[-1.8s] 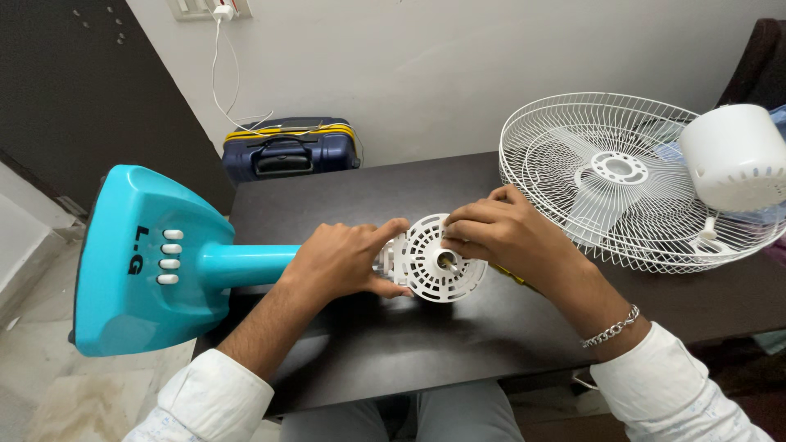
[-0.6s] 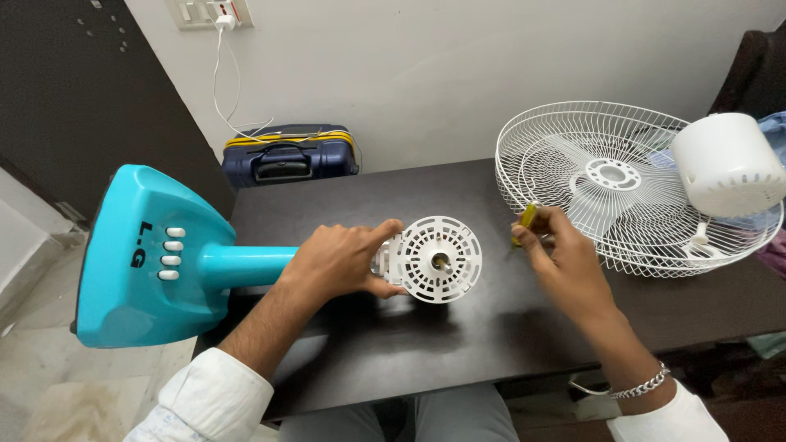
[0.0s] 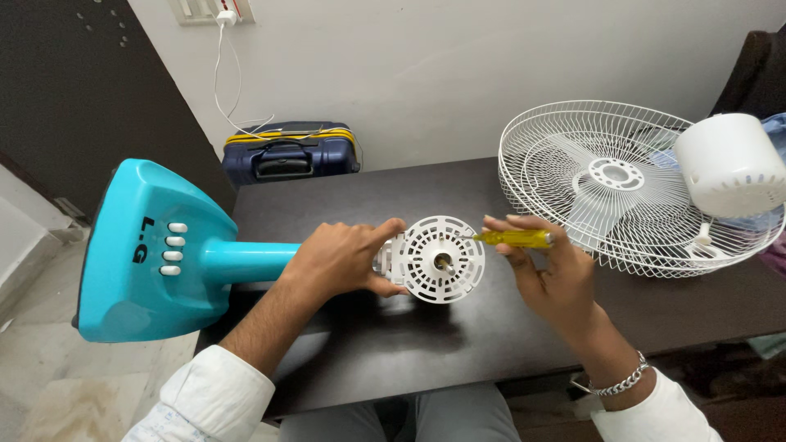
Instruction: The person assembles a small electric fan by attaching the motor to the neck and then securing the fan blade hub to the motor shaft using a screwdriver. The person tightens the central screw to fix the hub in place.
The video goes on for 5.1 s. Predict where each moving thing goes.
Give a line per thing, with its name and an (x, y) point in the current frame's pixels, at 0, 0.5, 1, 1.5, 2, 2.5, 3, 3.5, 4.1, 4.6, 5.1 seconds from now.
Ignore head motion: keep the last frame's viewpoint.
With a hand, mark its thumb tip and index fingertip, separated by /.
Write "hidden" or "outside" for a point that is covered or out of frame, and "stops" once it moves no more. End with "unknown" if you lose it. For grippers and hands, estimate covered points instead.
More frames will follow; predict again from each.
yellow-handled screwdriver: (508, 238) (481, 247) (464, 242) (457, 240) hidden hidden hidden (443, 259) (447, 251) hidden hidden
right hand: (500, 243)/(513, 217) (473, 257)/(478, 229) (472, 254)/(467, 226) (463, 261)/(452, 241) (455, 271)/(446, 253) (439, 276)/(428, 265) (431, 275)/(429, 251) (433, 275)/(424, 262) (434, 271)/(437, 247) (446, 268)/(439, 253) (442, 280)/(430, 267)

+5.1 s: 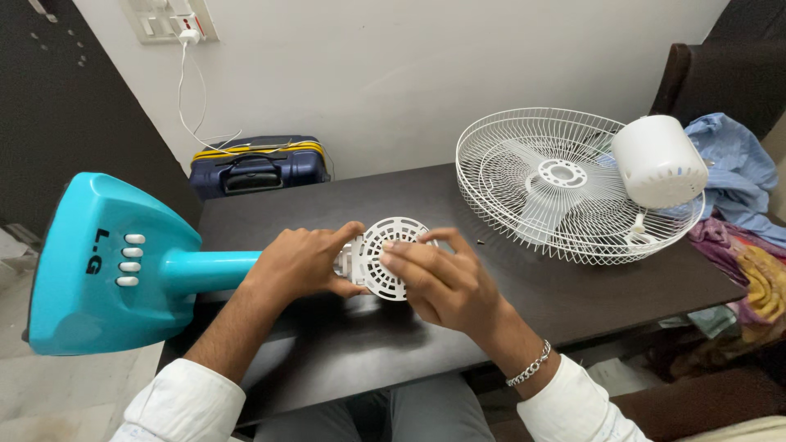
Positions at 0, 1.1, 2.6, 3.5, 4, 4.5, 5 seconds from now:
yellow-handled screwdriver: hidden (403, 261) (394, 250) (513, 201) (496, 248) (483, 250) (479, 249)
right hand: (402, 278)/(388, 265) (396, 272)/(384, 262) (388, 259)/(379, 231) (500, 204)/(510, 182) (497, 257)/(488, 235) (490, 253)/(481, 237) (491, 250)/(477, 240)

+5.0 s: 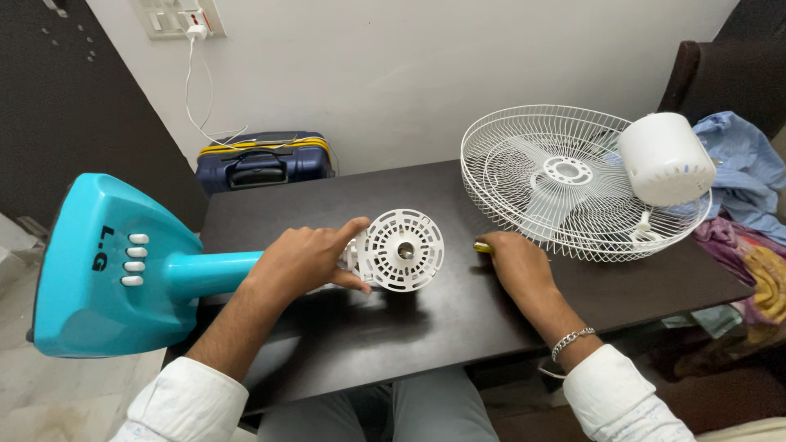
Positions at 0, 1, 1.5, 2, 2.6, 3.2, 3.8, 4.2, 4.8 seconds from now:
yellow-handled screwdriver: (484, 247) (489, 252) (485, 254) (485, 247) (459, 273) (429, 283) (426, 282) (432, 281) (425, 283)
right hand: (496, 248)/(482, 238) (491, 268)/(489, 248) (484, 272)/(487, 244) (468, 263)/(471, 263) (436, 281)/(437, 266) (414, 287)/(413, 267) stops

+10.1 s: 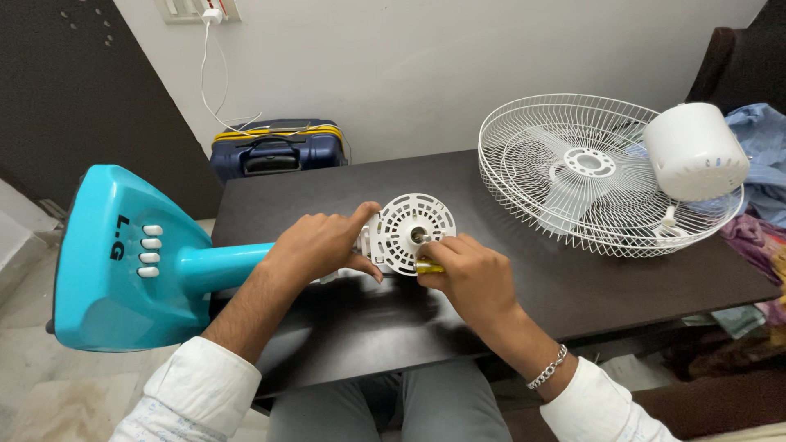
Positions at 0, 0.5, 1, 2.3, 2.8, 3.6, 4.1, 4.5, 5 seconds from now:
yellow-handled screwdriver: (430, 268) (434, 267) (429, 269) (480, 282) (450, 273) (439, 271) (437, 279) (434, 280) (435, 287)
right hand: (421, 278)/(424, 256) (423, 272)/(427, 249) (423, 277)/(425, 255) (446, 264)/(453, 287) (426, 274)/(425, 251) (416, 264)/(427, 254) (419, 273)/(421, 256) (423, 266)/(423, 254) (414, 271)/(418, 259)

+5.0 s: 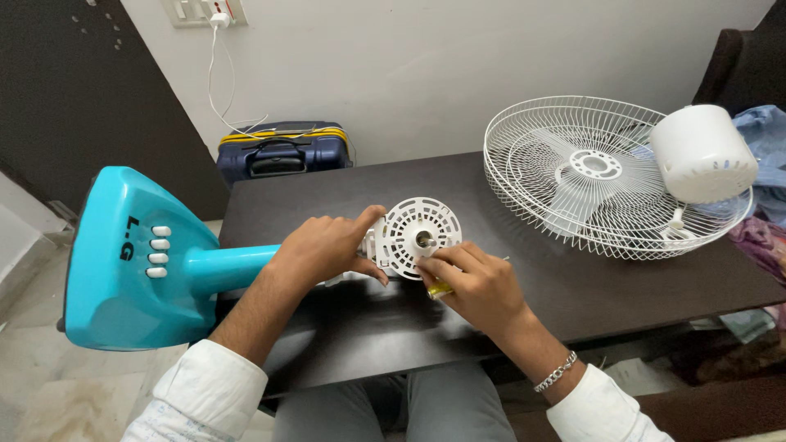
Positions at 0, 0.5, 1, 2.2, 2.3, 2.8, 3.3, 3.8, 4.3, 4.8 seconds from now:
yellow-handled screwdriver: (441, 289) (440, 281) (500, 258) (474, 280) (474, 280) (457, 281) (440, 282) (421, 284) (435, 266) (433, 265)
right hand: (420, 273)/(423, 260) (419, 265)/(434, 253) (529, 237)/(506, 264) (489, 273)/(482, 287) (492, 276)/(483, 288) (488, 283)/(479, 296) (467, 281)/(467, 290) (414, 285)/(395, 276) (435, 292)/(431, 277) (446, 281)/(433, 278)

